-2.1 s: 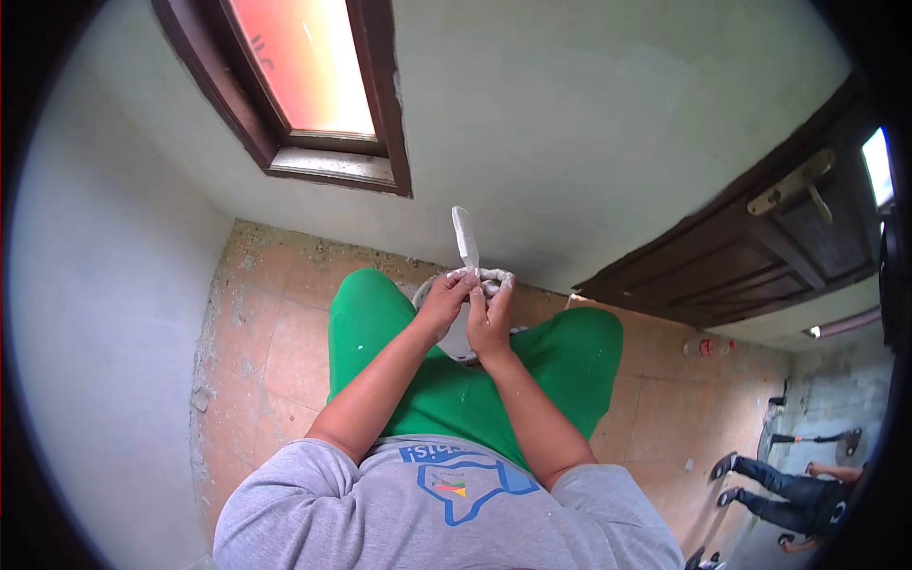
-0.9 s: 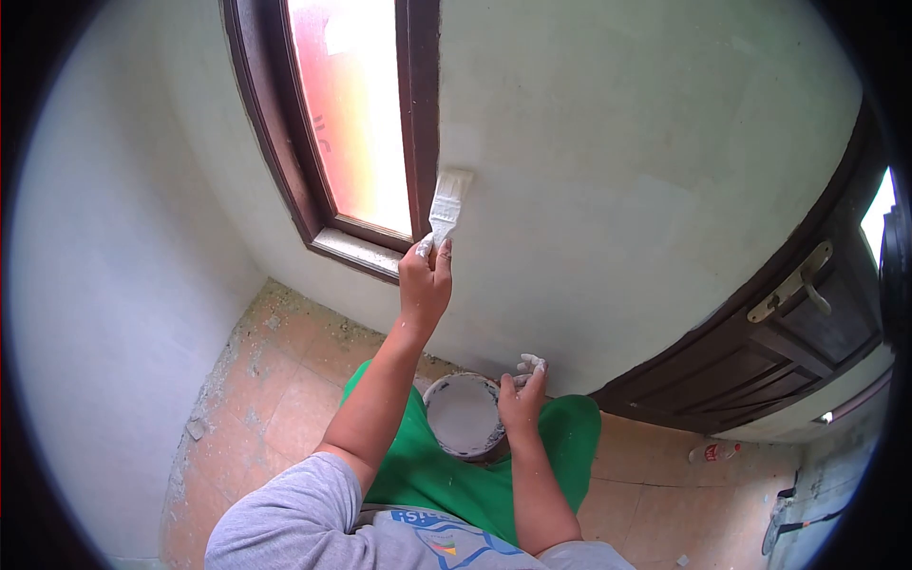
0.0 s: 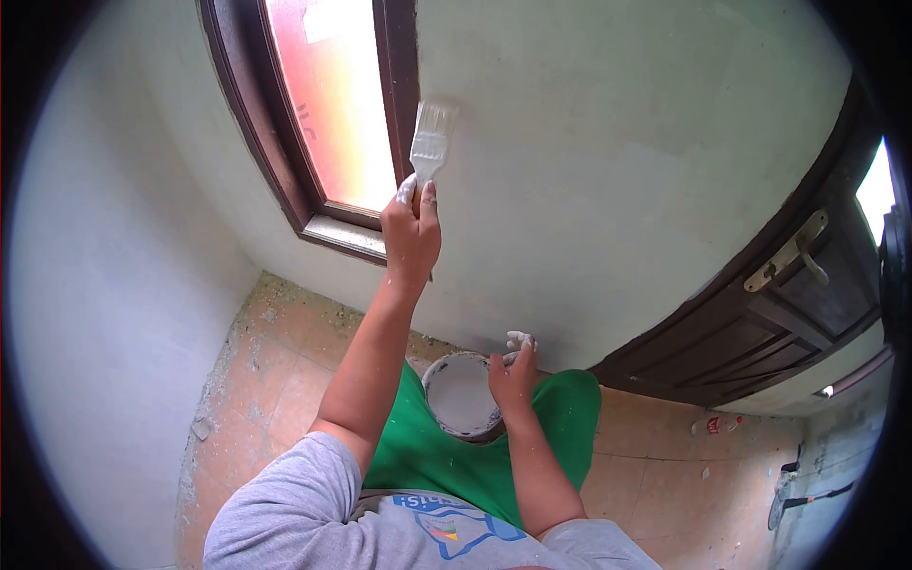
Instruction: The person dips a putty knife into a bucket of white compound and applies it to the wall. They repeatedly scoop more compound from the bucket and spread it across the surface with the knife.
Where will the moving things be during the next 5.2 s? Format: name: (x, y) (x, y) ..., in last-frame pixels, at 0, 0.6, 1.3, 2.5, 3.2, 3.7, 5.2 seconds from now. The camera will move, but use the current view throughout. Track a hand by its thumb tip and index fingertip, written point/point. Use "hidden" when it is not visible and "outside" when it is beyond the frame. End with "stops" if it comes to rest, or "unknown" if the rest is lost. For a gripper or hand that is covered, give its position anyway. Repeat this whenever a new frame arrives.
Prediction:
white paint-covered brush: (428, 154) (440, 218) (446, 212) (474, 170) (444, 166) (431, 160) (512, 168)
left hand: (428, 186)/(430, 189) (439, 248)/(440, 242) (446, 243)/(447, 236) (471, 206)/(470, 196) (447, 198)/(445, 190) (433, 199)/(431, 189) (516, 202)/(512, 195)
right hand: (498, 353)/(513, 334) (499, 358)/(514, 339) (499, 359)/(515, 340) (499, 361)/(515, 342) (499, 362)/(515, 345) (496, 360)/(512, 342) (494, 363)/(502, 352)

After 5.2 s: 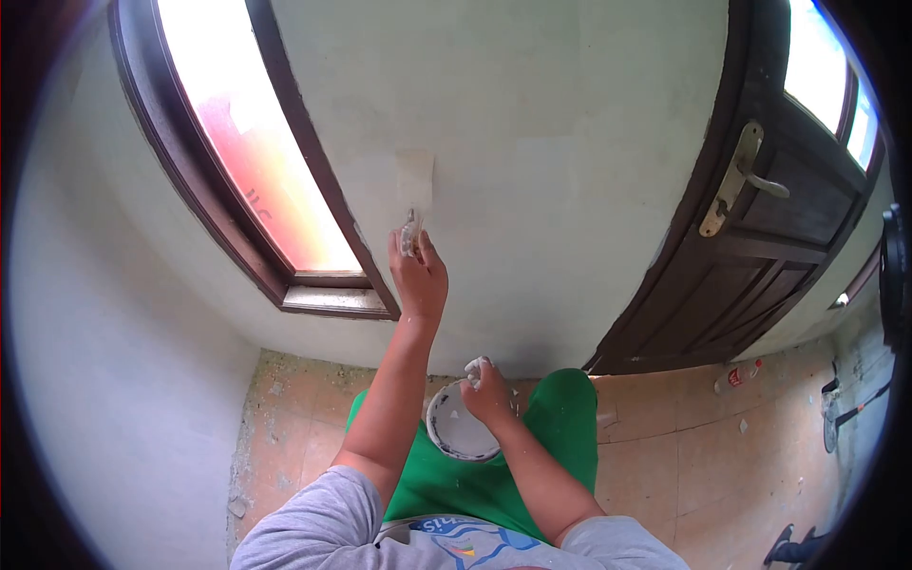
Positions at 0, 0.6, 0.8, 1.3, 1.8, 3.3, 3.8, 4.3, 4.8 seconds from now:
white paint-covered brush: (413, 204) (415, 210) (414, 234) (436, 297) (468, 383) (488, 423) (485, 417) (491, 424) (475, 377)
left hand: (425, 232)/(421, 226) (421, 243)/(419, 233) (413, 266)/(409, 254) (427, 315)/(422, 307) (451, 380)/(455, 403) (428, 373)/(433, 379) (430, 373)/(434, 380) (436, 377)/(437, 387) (411, 368)/(416, 376)
right hand: (467, 382)/(473, 369) (467, 381)/(472, 369) (472, 380)/(478, 367) (470, 386)/(476, 377) (449, 393)/(459, 405) (491, 422)/(496, 425) (494, 424)/(494, 421) (495, 431)/(494, 431) (488, 386)/(491, 388)

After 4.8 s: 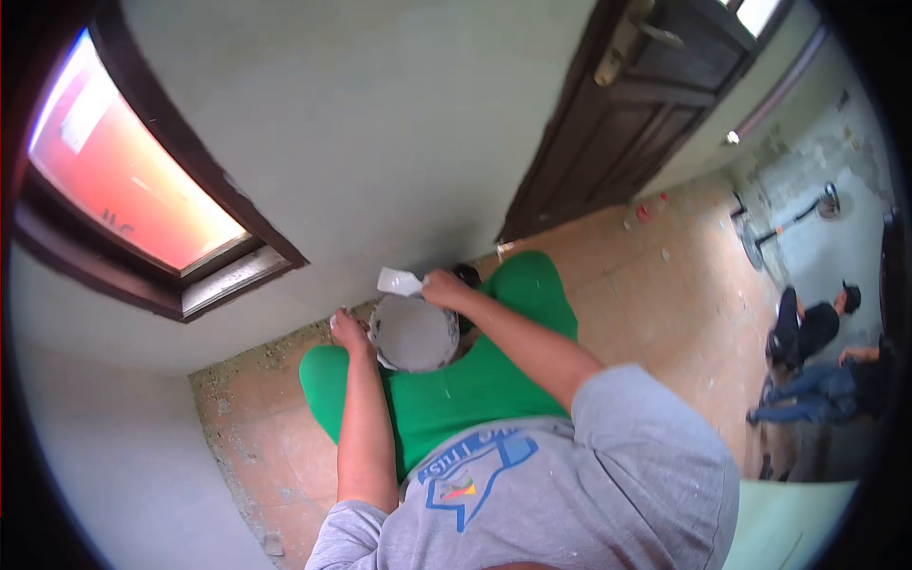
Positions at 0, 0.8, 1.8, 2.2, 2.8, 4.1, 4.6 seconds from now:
white paint-covered brush: (408, 285) (398, 78) (407, 98) (402, 116) (360, 129) (344, 157) (291, 140)
right hand: (425, 288)/(427, 289) (414, 133)/(420, 95) (424, 149)/(426, 113) (418, 156)/(419, 126) (379, 177)/(379, 134) (356, 207)/(356, 168) (304, 195)/(302, 159)

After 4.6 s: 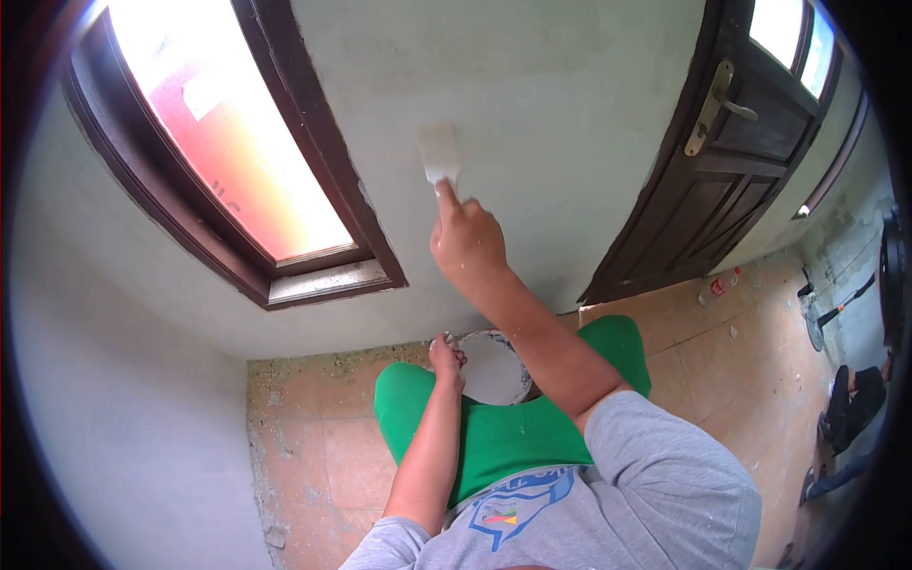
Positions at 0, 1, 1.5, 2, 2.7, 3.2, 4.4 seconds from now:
white paint-covered brush: (442, 165) (510, 164) (525, 197) (551, 159) (579, 172) (608, 124) (620, 120)
right hand: (446, 215)/(449, 184) (515, 210)/(521, 180) (536, 241)/(535, 206) (565, 206)/(564, 168) (592, 215)/(592, 180) (619, 171)/(620, 137) (622, 151)/(623, 143)

